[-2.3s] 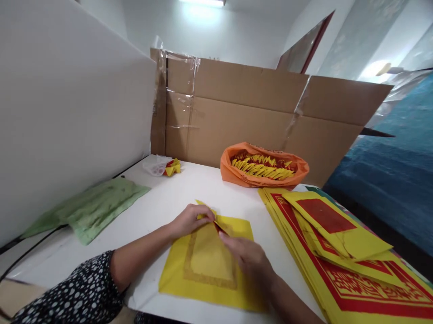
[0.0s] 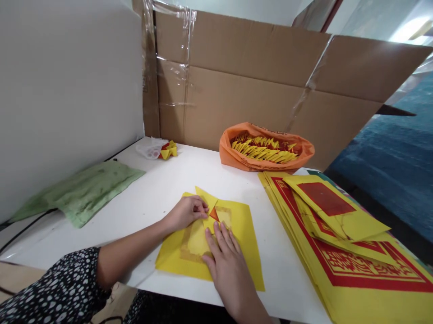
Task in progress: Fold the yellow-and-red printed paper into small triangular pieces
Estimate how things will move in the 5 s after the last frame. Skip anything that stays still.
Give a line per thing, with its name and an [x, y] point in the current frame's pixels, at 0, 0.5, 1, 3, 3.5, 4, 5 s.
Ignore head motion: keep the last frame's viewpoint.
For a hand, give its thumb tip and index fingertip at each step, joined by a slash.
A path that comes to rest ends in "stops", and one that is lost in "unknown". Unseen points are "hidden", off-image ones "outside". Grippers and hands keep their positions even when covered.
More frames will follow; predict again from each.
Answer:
folded yellow-and-red paper piece: [212, 212] [211, 212] [207, 211] [217, 190] [221, 196] [219, 203] [213, 231]
left hand: [209, 216]/[203, 218] [209, 219]/[206, 216] [197, 209]/[203, 198] [212, 188]/[225, 197] [221, 206]/[230, 199] [217, 198]/[231, 209] [211, 224]/[223, 218]
right hand: [204, 255]/[204, 230] [200, 263]/[204, 232] [203, 230]/[208, 202] [212, 208]/[226, 183] [219, 203]/[234, 180] [218, 200]/[233, 182] [220, 253]/[205, 235]

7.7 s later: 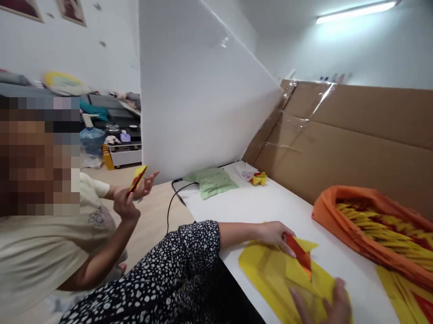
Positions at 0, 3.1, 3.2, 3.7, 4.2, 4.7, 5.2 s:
folded yellow-and-red paper piece: [300, 251] [258, 193] [256, 190] [272, 195] [277, 205] [275, 215] [280, 223]
left hand: [299, 263]/[296, 249] [168, 223]/[168, 218] [169, 227]/[171, 223] [276, 204]/[273, 196] [279, 197]/[275, 200] [276, 198]/[275, 205] [274, 210]/[271, 206]
right hand: [292, 289]/[335, 273] [272, 198]/[282, 197] [268, 200]/[285, 196] [273, 204]/[282, 200] [289, 212]/[282, 216] [287, 217]/[282, 223] [288, 226]/[295, 226]

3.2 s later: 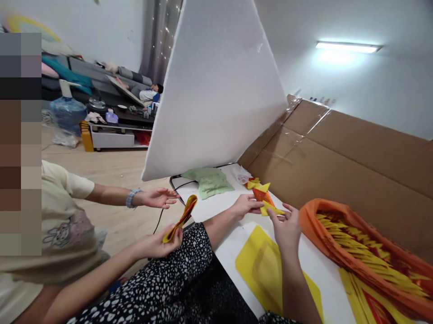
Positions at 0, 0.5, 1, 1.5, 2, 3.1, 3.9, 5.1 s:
folded yellow-and-red paper piece: [265, 199] [271, 203] [271, 212] [269, 221] [271, 228] [273, 232] [273, 238] [273, 238]
folded yellow-and-red paper piece: [181, 218] [181, 218] [181, 218] [181, 218] [181, 218] [181, 218] [181, 218] [201, 192]
left hand: [178, 230]/[180, 225] [278, 213]/[272, 205] [279, 206]/[272, 208] [275, 206]/[271, 212] [270, 216]/[265, 212] [269, 212]/[265, 219] [262, 210]/[264, 210] unknown
right hand: [269, 208]/[282, 205] [273, 212]/[279, 209] [286, 220]/[277, 223] [282, 225]/[276, 229] [282, 233]/[285, 232] [287, 234]/[287, 248] [214, 216]/[215, 207] [214, 205]/[211, 202]

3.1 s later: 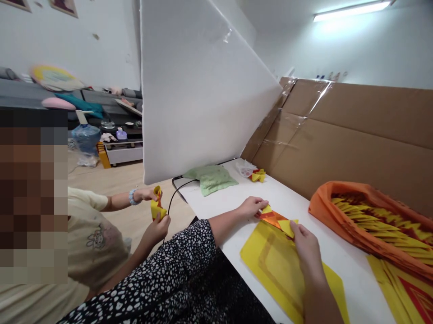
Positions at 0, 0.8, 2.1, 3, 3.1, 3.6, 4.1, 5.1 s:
folded yellow-and-red paper piece: [278, 221] [269, 222] stops
folded yellow-and-red paper piece: [158, 204] [158, 204] [196, 189] [226, 210] [225, 210] [225, 216] [230, 216] [237, 219]
left hand: [271, 201]/[268, 208] [263, 200]/[265, 199] unknown
right hand: [290, 221]/[292, 236] [206, 209]/[208, 201] [203, 198]/[201, 196] [237, 201]/[232, 189] [236, 201]/[230, 190] [233, 204]/[227, 193] [236, 205]/[235, 205] [249, 205]/[246, 208]

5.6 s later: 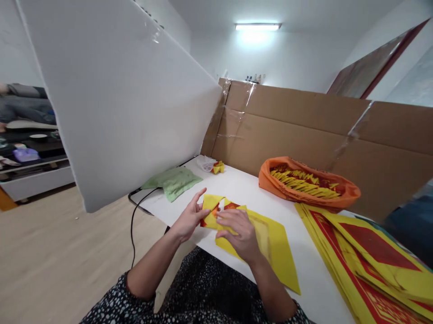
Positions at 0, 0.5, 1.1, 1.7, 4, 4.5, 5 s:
folded yellow-and-red paper piece: [212, 212] [221, 228] [224, 224] [227, 222] hidden hidden hidden
yellow paper sheet with red rectangle: [262, 241] [262, 241] [262, 241] [262, 241] [262, 241] [262, 241] [254, 214]
left hand: [214, 209]/[208, 190] [224, 220]/[229, 205] [226, 210]/[230, 209] [227, 202]/[224, 210] [243, 209]/[249, 207] [244, 219]/[254, 207] [250, 227]/[257, 219]
right hand: [219, 226]/[216, 222] [225, 212]/[223, 211] [227, 208]/[225, 211] [232, 207]/[232, 210] unknown

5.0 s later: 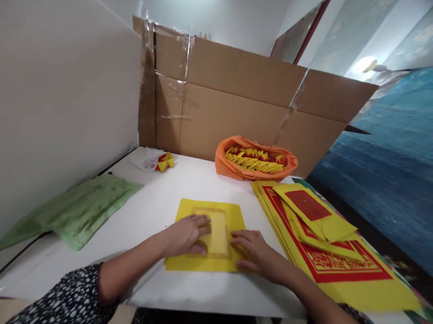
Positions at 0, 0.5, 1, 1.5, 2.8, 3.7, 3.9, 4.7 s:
yellow paper sheet with red rectangle: [210, 234] [207, 223] [205, 220] [206, 221] [210, 220] [213, 223] [214, 226] [213, 230]
left hand: [208, 252]/[216, 234] [221, 280]/[226, 260] [224, 286]/[227, 270] [222, 280]/[226, 266] [215, 241]/[214, 239] [218, 226]/[224, 215] stops
right hand: [238, 262]/[232, 245] [244, 277]/[240, 257] [241, 279]/[239, 263] [239, 281]/[237, 265] [245, 248]/[241, 245] [234, 208]/[237, 214] stops

